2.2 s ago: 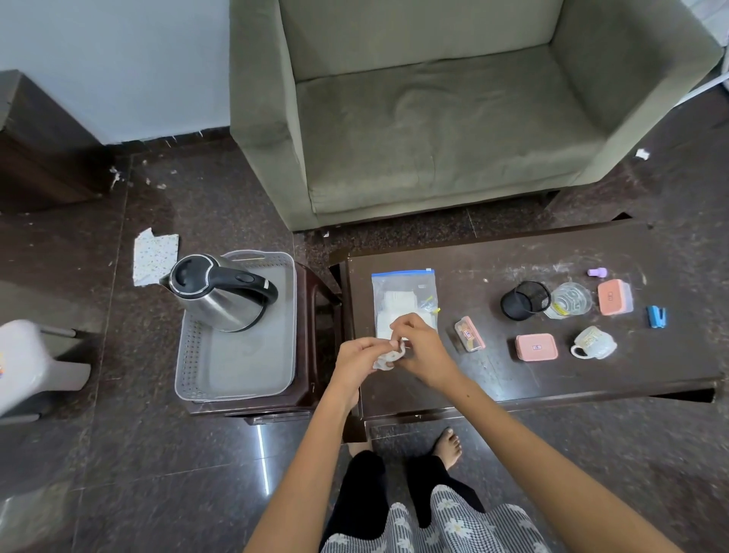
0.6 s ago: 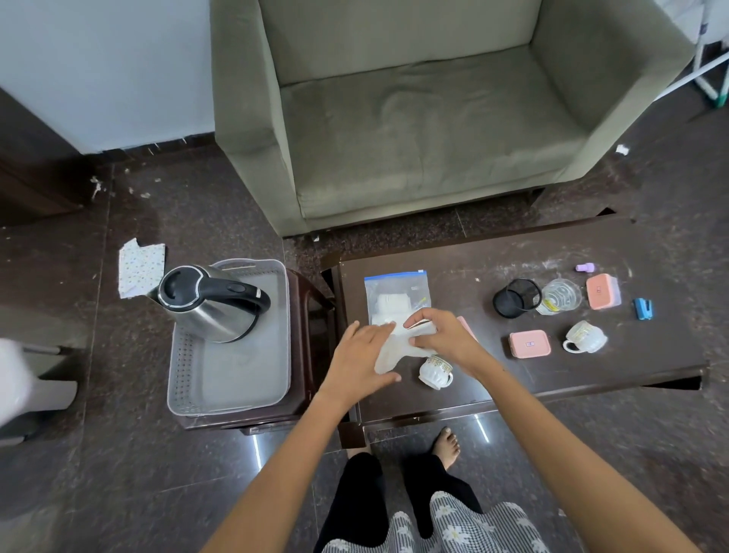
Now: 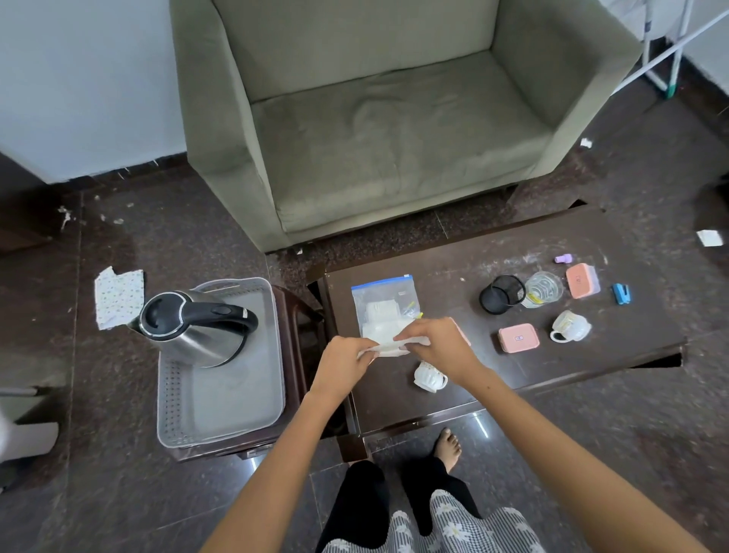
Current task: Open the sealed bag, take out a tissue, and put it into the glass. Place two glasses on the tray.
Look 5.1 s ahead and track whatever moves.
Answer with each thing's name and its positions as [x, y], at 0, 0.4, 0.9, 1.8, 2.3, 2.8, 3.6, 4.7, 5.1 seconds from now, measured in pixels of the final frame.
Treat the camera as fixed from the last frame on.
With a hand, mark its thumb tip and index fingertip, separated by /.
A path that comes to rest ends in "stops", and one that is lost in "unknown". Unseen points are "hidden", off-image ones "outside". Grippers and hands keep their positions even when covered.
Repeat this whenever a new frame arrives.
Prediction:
white tissue: [394, 345] [432, 325] [518, 289] [508, 298] stops
white mug: [431, 377] [431, 377] [431, 377] [431, 377] [431, 377] [431, 377] [433, 359] [543, 320] [534, 321]
white mug: [571, 327] [571, 327] [571, 327] [571, 327] [571, 327] [571, 327] [571, 327] [561, 333] [557, 334]
left hand: [374, 349]/[379, 347] [396, 328]/[398, 323] [486, 306]/[491, 303] [469, 312]/[469, 310] [460, 317]/[462, 316] [441, 340]/[444, 338] [419, 353]/[414, 360] [551, 312]/[548, 316] [542, 315]/[540, 317]
right hand: [403, 349]/[396, 339] [469, 327]/[453, 315] [557, 288]/[541, 282] [544, 299]/[530, 292] [545, 296]/[531, 289] [497, 329]/[484, 322] [453, 375]/[441, 366] [588, 326]/[592, 328] [573, 320]/[590, 322]

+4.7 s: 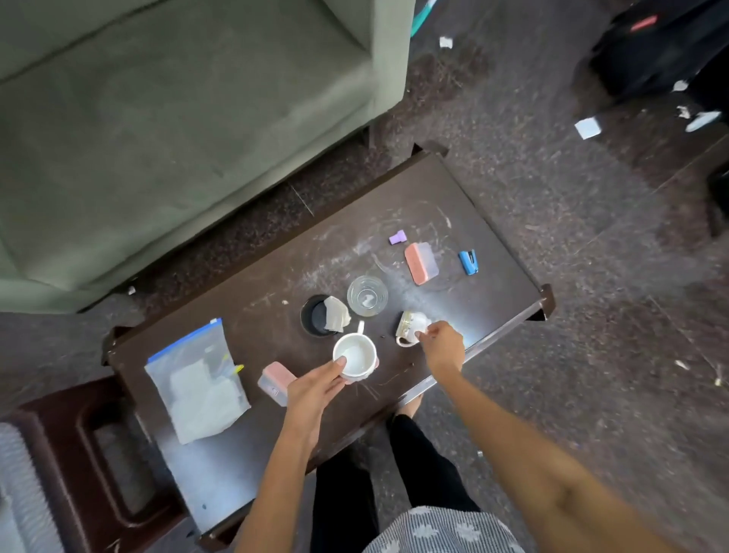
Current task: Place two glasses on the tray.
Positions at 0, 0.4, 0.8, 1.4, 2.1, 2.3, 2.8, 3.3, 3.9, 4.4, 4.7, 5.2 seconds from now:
white mug: [355, 356] [346, 359] [338, 368] [265, 430] outside outside outside outside outside outside outside outside
white mug: [413, 328] [412, 329] [404, 328] [348, 372] [158, 474] [94, 515] outside outside outside outside outside outside
left hand: [342, 363]/[345, 363] [334, 369]/[337, 367] [327, 378]/[328, 375] [242, 444]/[251, 441] outside outside outside outside outside outside outside outside
right hand: [420, 333]/[428, 332] [407, 326]/[429, 320] [392, 324]/[420, 312] [342, 380]/[350, 391] [118, 506]/[133, 512] [47, 542]/outside outside outside outside outside outside outside

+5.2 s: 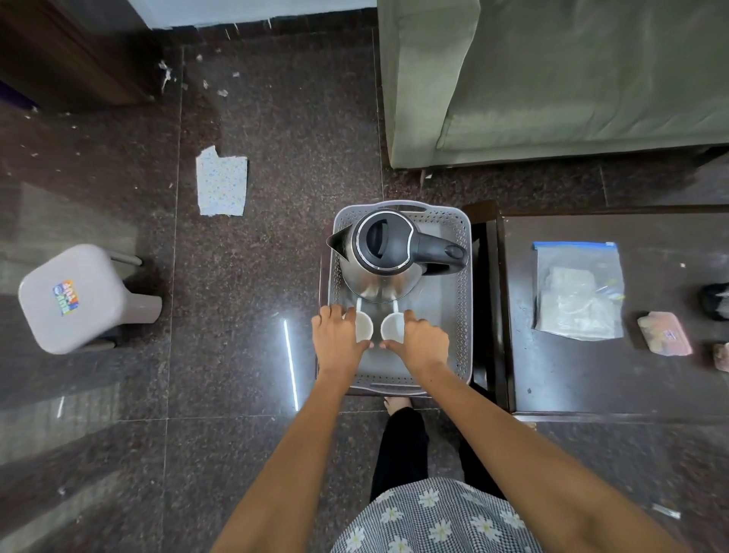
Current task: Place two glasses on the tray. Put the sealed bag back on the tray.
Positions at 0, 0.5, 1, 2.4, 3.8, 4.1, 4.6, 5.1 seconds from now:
clear zip bag with blue seal: [579, 291] [579, 291] [579, 291] [579, 291] [579, 291] [582, 288] [673, 297] outside
left hand: [372, 342]/[350, 314] [376, 337]/[351, 312] [372, 345]/[349, 319] [391, 345]/[382, 322] [655, 329]/[645, 318] [612, 321]/[602, 312] [622, 327]/[606, 318] [690, 334]/[680, 335]
right hand: [382, 343]/[412, 319] [381, 342]/[411, 318] [382, 339]/[412, 314] [421, 331]/[442, 324] [681, 320]/[667, 323] [626, 311]/[612, 311] [701, 326]/[693, 310] outside

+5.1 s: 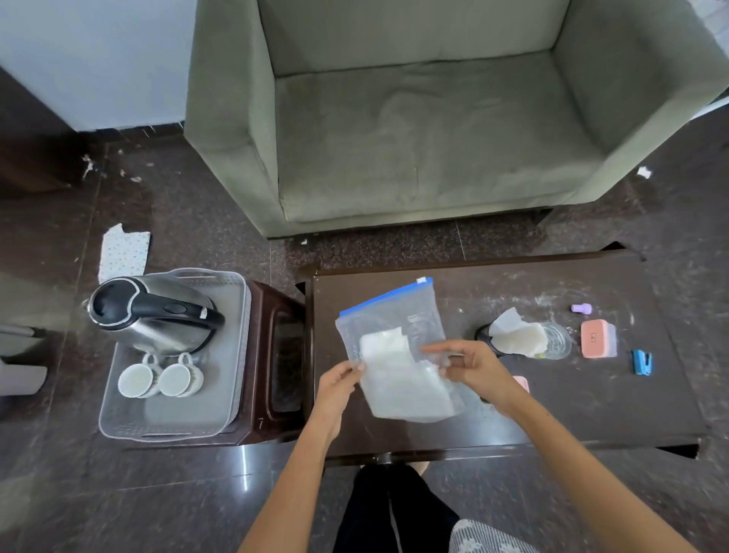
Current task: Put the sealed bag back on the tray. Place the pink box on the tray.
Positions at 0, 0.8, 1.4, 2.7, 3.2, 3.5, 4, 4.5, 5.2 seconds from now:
clear zip bag with blue seal: [399, 353] [395, 368] [398, 364] [232, 317] stops
small box with pink lid: [438, 373] [438, 373] [438, 373] [438, 373] [438, 373] [438, 373] [433, 370] [427, 372] [462, 379]
left hand: [364, 367]/[369, 368] [358, 376]/[357, 372] [343, 364]/[345, 338] [178, 368]/[190, 350] [188, 357]/[202, 343] [251, 355]/[263, 345] [381, 371]/[386, 366] [403, 383]/[406, 375] [464, 392]/[460, 362]
right hand: [440, 375]/[422, 354] [439, 378]/[436, 368] [418, 359]/[403, 334] [232, 316]/[227, 289] [233, 314]/[225, 293] [314, 324]/[309, 316] [443, 391]/[434, 380] [446, 389]/[443, 372] [503, 402]/[504, 396]

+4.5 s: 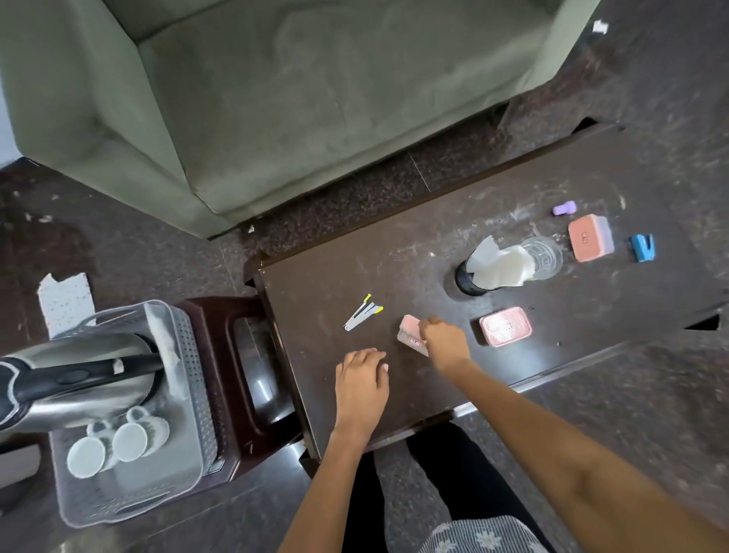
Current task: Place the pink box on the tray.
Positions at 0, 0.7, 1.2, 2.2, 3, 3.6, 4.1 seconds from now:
small box with pink lid: [413, 334] [455, 332] [430, 343] [86, 499] [77, 503] [67, 505] [35, 519]
small box with pink lid: [505, 326] [508, 322] [478, 329] [167, 451] [168, 465] [157, 469] [128, 482]
left hand: [382, 365]/[384, 353] [454, 351]/[441, 318] [424, 365]/[413, 327] [93, 517]/[83, 481] [104, 520]/[107, 468] [107, 524]/[127, 520] [89, 519]/[118, 493]
right hand: [437, 349]/[429, 331] [501, 347]/[499, 341] [501, 348]/[487, 328] [161, 472]/[143, 433] [172, 468]/[174, 454] [183, 469]/[170, 456] [165, 480]/[156, 462]

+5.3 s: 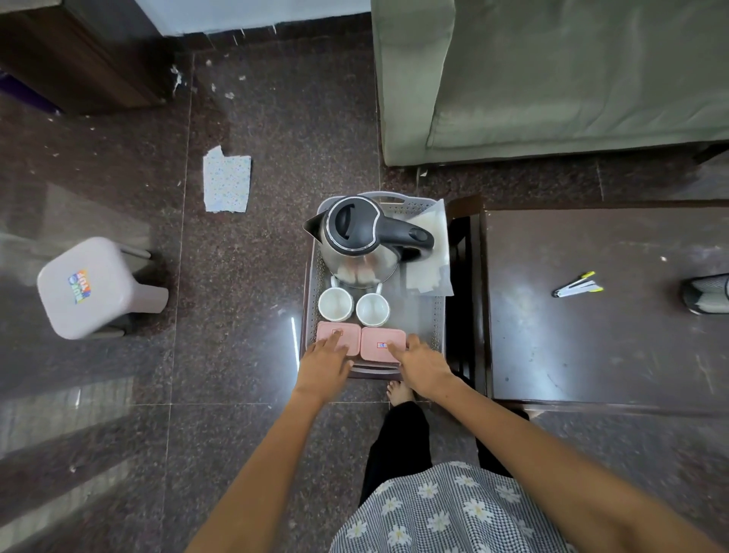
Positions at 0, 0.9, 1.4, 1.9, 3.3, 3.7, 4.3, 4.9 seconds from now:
clear tub with salmon-pink lid: hidden outside outside outside outside outside [405, 355] [344, 337]
small purple bottle: hidden outside outside outside outside outside [464, 346] [418, 328]
left hand: [349, 360]/[345, 349] outside outside outside outside outside [402, 386]/[398, 348] [331, 373]/[338, 341]
right hand: [405, 363]/[390, 341] outside outside outside outside outside [472, 360]/[460, 354] [429, 341]/[418, 333]

